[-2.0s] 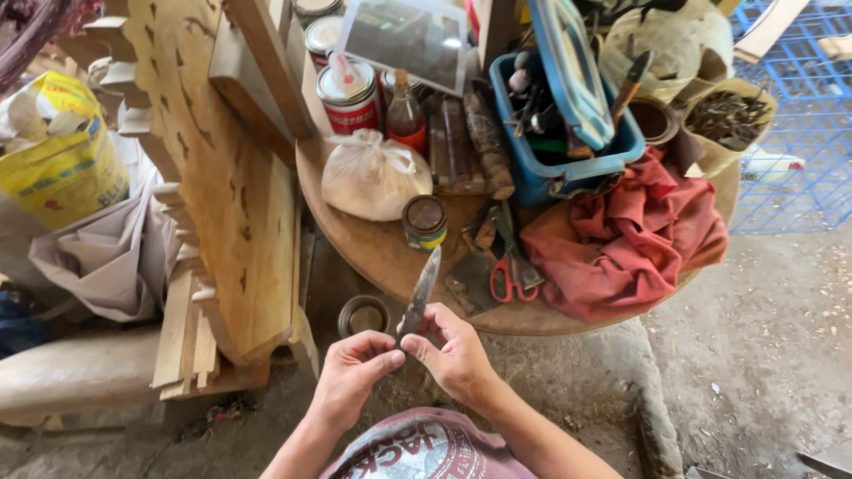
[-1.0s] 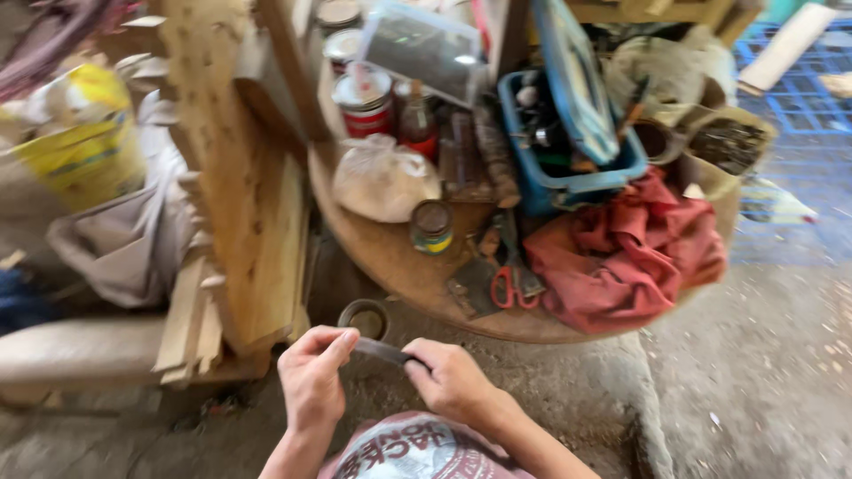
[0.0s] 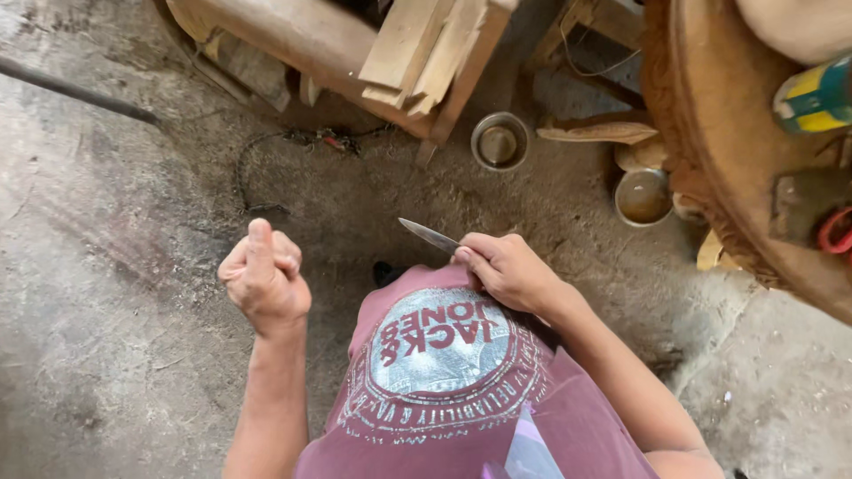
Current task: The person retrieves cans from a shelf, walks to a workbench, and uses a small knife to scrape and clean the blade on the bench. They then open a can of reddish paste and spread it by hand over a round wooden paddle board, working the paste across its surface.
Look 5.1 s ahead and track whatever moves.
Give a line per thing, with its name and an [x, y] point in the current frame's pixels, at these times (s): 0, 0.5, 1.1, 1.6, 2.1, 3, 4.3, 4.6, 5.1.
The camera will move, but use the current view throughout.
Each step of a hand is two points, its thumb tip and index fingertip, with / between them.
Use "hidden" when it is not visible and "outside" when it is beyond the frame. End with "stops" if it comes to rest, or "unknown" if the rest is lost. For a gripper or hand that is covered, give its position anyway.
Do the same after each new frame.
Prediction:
small knife with dark handle: [442, 242] [296, 244] [266, 219] [128, 186] outside outside outside outside outside
left hand: [266, 220]/[284, 257] [227, 269]/[229, 273] [161, 270]/[167, 272] [57, 272]/[56, 270] outside outside outside outside outside
right hand: [462, 252]/[463, 262] [322, 248]/[315, 235] [277, 217]/[279, 208] [129, 180]/[144, 177] outside outside outside outside outside

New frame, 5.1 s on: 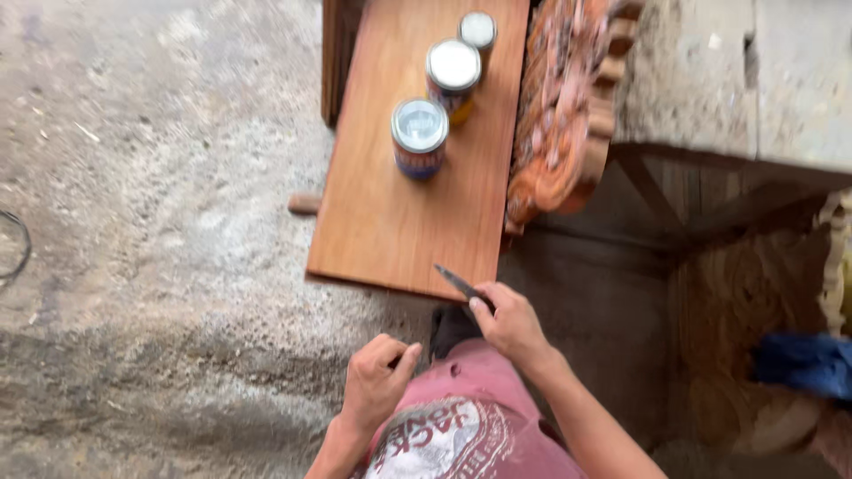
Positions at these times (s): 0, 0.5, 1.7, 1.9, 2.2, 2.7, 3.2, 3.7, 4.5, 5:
small knife with dark handle: [465, 287] [376, 240] outside outside outside outside outside outside outside outside
left hand: [414, 351]/[403, 355] [293, 301]/[284, 312] outside outside outside outside outside outside outside outside
right hand: [474, 302]/[475, 293] [382, 248]/[384, 240] outside outside outside outside outside outside outside outside

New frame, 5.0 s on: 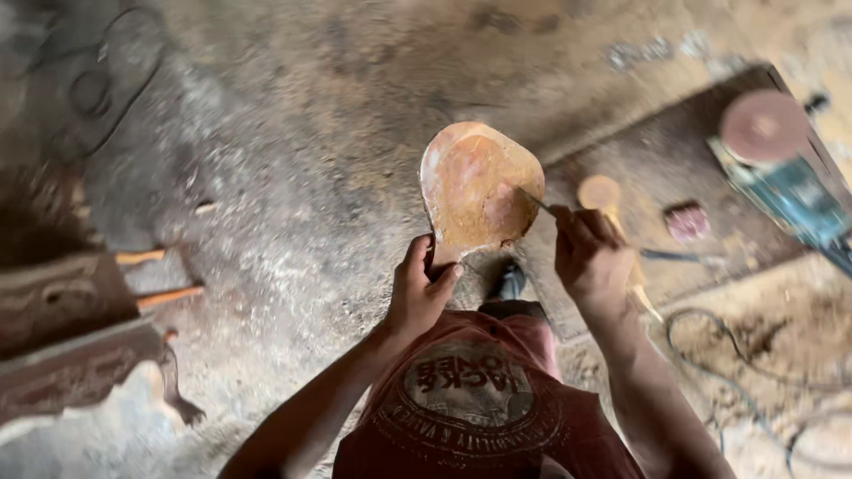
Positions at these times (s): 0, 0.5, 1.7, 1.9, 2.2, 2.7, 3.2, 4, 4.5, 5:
small knife with dark handle: [542, 205] [296, 256] [244, 269] [254, 276] [243, 253] [259, 269] [320, 229] [350, 156] [313, 259] [286, 227]
round wooden paddle board: [479, 189] [226, 275] [162, 312] [169, 304] [160, 296] [229, 294] [248, 249] [274, 217] [241, 225] [217, 229]
left hand: [458, 265]/[445, 240] [272, 348]/[257, 334] [230, 349]/[222, 349] [233, 339]/[225, 340] [233, 334]/[223, 334] [267, 329]/[258, 325] [287, 299]/[277, 293] [298, 284]/[285, 268] [279, 275]/[271, 269] [252, 281]/[252, 275]
right hand: [561, 228]/[554, 216] [324, 260]/[313, 262] [269, 261]/[255, 259] [273, 265]/[261, 257] [265, 251]/[250, 243] [284, 270]/[266, 269] [337, 234]/[319, 232] [365, 175]/[348, 167] [345, 224]/[323, 221] [314, 215]/[292, 218]

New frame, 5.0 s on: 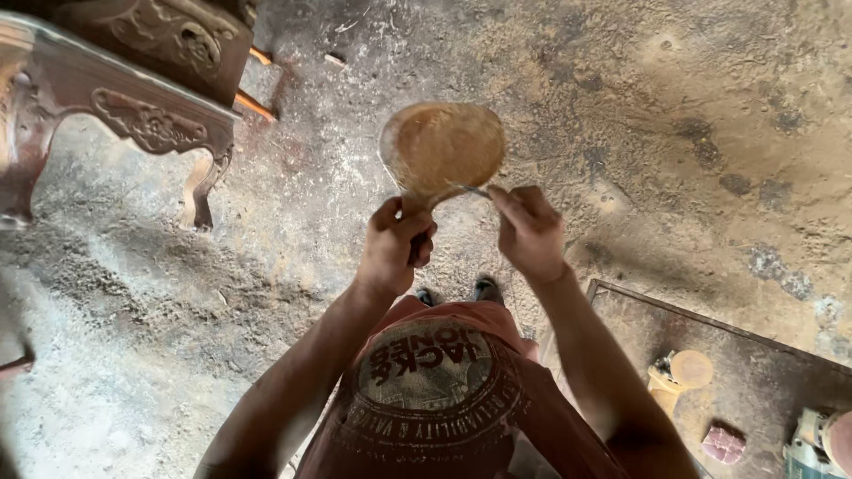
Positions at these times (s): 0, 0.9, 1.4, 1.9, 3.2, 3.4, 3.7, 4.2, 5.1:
small knife with dark handle: [477, 192] [533, 149] [529, 143] [526, 138] [118, 190] [44, 174] outside outside outside
round wooden paddle board: [441, 152] [404, 147] [440, 159] [439, 170] [54, 291] [34, 305] outside outside outside
left hand: [422, 213]/[422, 206] [394, 224]/[389, 208] [407, 238]/[399, 214] [406, 244]/[400, 220] [101, 330]/[101, 330] [79, 336]/[84, 342] [16, 357]/[22, 362] outside outside
right hand: [505, 202]/[492, 191] [528, 177]/[521, 167] [493, 180]/[487, 177] [513, 167]/[510, 162] [132, 191]/[123, 180] [56, 178]/[48, 168] outside outside outside

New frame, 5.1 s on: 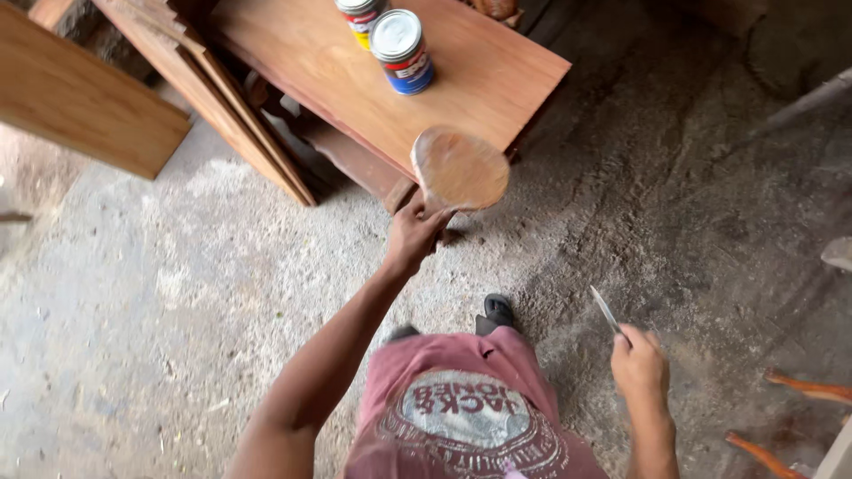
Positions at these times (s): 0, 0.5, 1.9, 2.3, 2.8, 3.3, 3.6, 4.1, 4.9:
small knife with dark handle: [608, 315] [509, 197] [520, 218] [416, 41] [429, 66] [462, 58] [480, 155] [490, 196] [503, 134]
round wooden paddle board: [459, 172] [458, 134] [462, 141] stops
round metal can lid: [395, 35] [395, 35] [350, 58] [347, 90] [329, 105] [339, 104] [342, 101] [346, 103] [420, 52]
left hand: [448, 211]/[444, 212] [425, 152]/[416, 140] [370, 97]/[349, 32] [361, 129]/[346, 64] [344, 138]/[329, 81] [350, 139]/[341, 80] [353, 139]/[347, 76] [356, 145]/[353, 79] [421, 96]/[419, 30]
right hand: [620, 333]/[623, 321] [520, 214]/[525, 205] [521, 227]/[527, 222] [429, 45]/[429, 41] [439, 62]/[440, 64] [475, 66]/[474, 61] [485, 165]/[489, 158] [490, 216]/[493, 204] [509, 156]/[511, 140]

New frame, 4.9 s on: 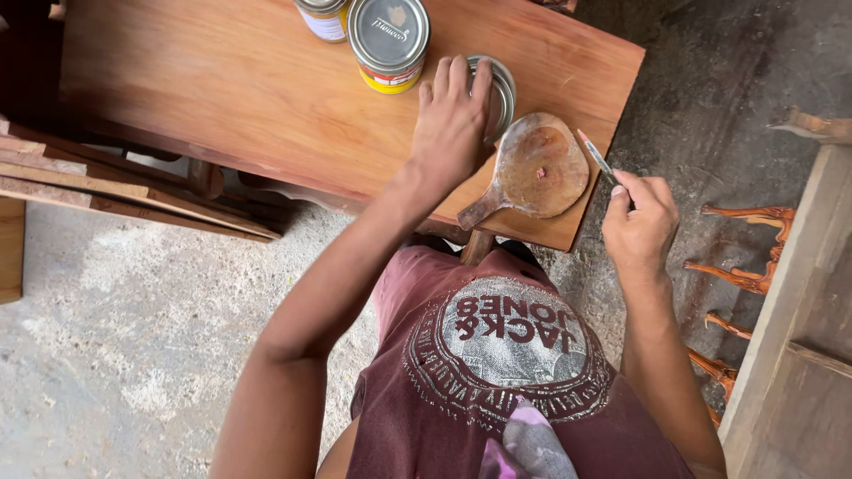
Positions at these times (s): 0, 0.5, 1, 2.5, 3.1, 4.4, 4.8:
small knife with dark handle: [603, 165] [546, 145] [484, 98] [573, 204] [580, 196] [560, 160] [575, 157]
blue-labelled epoxy can: [485, 104] [485, 104] [485, 104] [485, 104] [472, 113] [501, 37] [501, 37]
round metal can lid: [485, 93] [457, 43] [396, 116] [487, 97] [480, 101] [508, 24] [508, 24]
yellow-labelled epoxy can: [389, 40] [389, 40] [389, 40] [389, 40] [389, 40] [468, 143] [465, 141]
left hand: [488, 144]/[478, 64] [491, 82]/[454, 4] [448, 148]/[384, 72] [514, 106]/[488, 14] [507, 126]/[507, 44] [462, 166]/[474, 99] [470, 152]/[478, 98]
right hand: [621, 192]/[619, 174] [576, 170]/[566, 149] [503, 97]/[512, 98] [586, 230]/[580, 211] [596, 229]/[594, 207] [581, 182]/[575, 161] [597, 184]/[591, 162]

